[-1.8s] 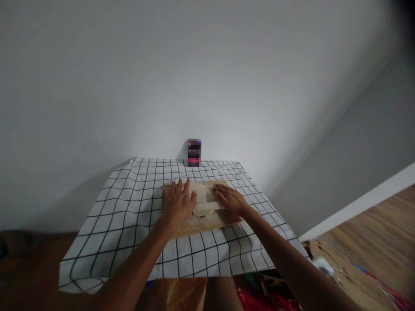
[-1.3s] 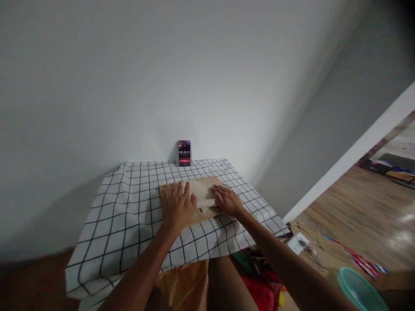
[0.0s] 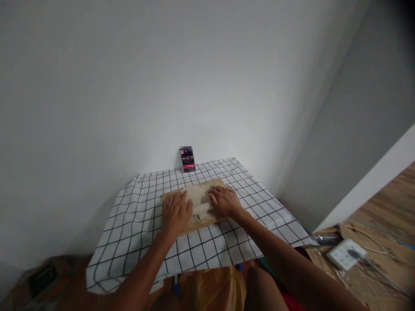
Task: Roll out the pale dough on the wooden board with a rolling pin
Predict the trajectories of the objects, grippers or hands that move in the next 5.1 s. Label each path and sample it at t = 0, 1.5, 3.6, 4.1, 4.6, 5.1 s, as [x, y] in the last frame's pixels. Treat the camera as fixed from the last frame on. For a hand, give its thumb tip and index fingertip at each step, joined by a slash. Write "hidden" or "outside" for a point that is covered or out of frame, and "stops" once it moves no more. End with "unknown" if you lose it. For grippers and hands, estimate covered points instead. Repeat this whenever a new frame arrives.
pale wooden rolling pin: [199, 209] [196, 200] [194, 192] [195, 192] [199, 197] [207, 216]
left hand: [189, 201]/[187, 192] [185, 189]/[184, 188] [187, 179]/[184, 185] [188, 180]/[185, 186] [192, 189]/[188, 187] [197, 204]/[196, 197]
right hand: [211, 194]/[210, 196] [207, 182]/[209, 185] [201, 178]/[205, 178] [202, 178]/[205, 181] [208, 184]/[210, 188] [212, 208]/[213, 206]

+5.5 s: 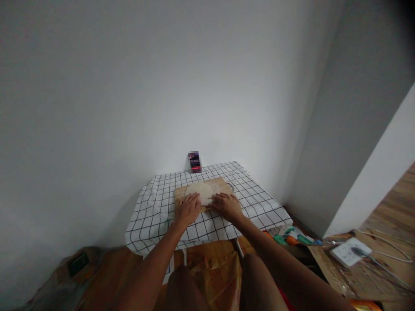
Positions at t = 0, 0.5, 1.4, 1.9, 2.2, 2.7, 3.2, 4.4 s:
pale wooden rolling pin: [206, 208] [205, 206] [205, 197] [206, 208] [204, 197] [207, 204] [205, 195] [205, 195]
left hand: [198, 201]/[201, 194] [199, 199]/[200, 192] [199, 193]/[198, 189] [199, 205]/[199, 197] [200, 195]/[198, 190] [201, 199]/[198, 193] [199, 191]/[197, 187] [200, 191]/[196, 187]
right hand: [211, 203]/[212, 200] [210, 200]/[212, 196] [210, 189]/[212, 192] [211, 200]/[211, 195] [209, 189]/[210, 187] [211, 194]/[211, 193] [207, 185]/[209, 184] [209, 185]/[209, 186]

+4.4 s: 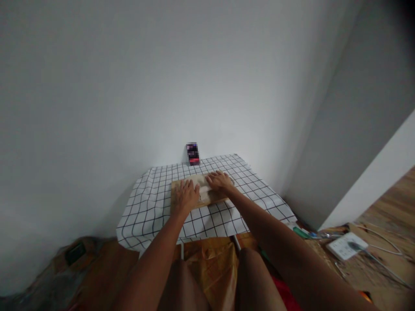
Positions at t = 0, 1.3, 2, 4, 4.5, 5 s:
pale wooden rolling pin: [204, 189] [202, 188] [202, 191] [199, 184] [201, 185] [195, 183]
left hand: [198, 185]/[194, 181] [196, 183]/[192, 179] [196, 189]/[191, 182] [194, 177]/[187, 178] [197, 178]/[190, 178] [188, 172]/[184, 178]

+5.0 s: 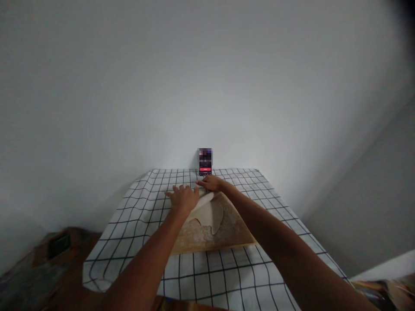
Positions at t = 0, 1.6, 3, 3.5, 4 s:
pale wooden rolling pin: [202, 200] [214, 232] [239, 204] [246, 199] [243, 200]
pale flat dough: [205, 213] [205, 213] [210, 209] [204, 226] [209, 214]
left hand: [196, 187]/[189, 192] [208, 243]/[210, 223] [209, 202]/[199, 199] [212, 202]/[206, 201] [202, 190]/[196, 186]
right hand: [195, 182]/[204, 190] [220, 237]/[218, 227] [257, 218]/[251, 217] [262, 216]/[255, 216] [261, 216]/[255, 217]

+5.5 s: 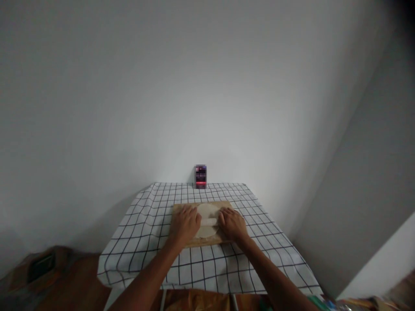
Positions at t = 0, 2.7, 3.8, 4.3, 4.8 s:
pale wooden rolling pin: [209, 222] [209, 219] [207, 215] [209, 235] [208, 219]
left hand: [199, 215]/[201, 210] [202, 210]/[200, 206] [201, 200]/[199, 201] [202, 224]/[201, 214] [202, 209]/[200, 207]
right hand: [220, 213]/[220, 218] [218, 210]/[216, 210] unknown

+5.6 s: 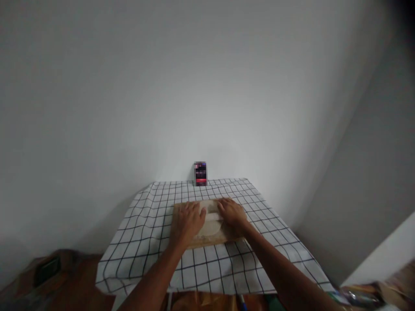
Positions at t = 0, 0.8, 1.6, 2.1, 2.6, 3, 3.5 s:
pale wooden rolling pin: [210, 217] [208, 211] [212, 234] [209, 214] [209, 210] [211, 218] [211, 239]
left hand: [204, 209]/[201, 207] [202, 197]/[200, 200] [202, 221]/[201, 212] [201, 204]/[200, 206] [200, 199]/[198, 201] [201, 210]/[201, 207] [197, 226]/[200, 218]
right hand: [219, 203]/[218, 205] [214, 194]/[215, 196] [222, 222]/[221, 218] [214, 199]/[214, 203] [216, 195]/[217, 200] [221, 210]/[221, 211] [222, 226]/[223, 228]

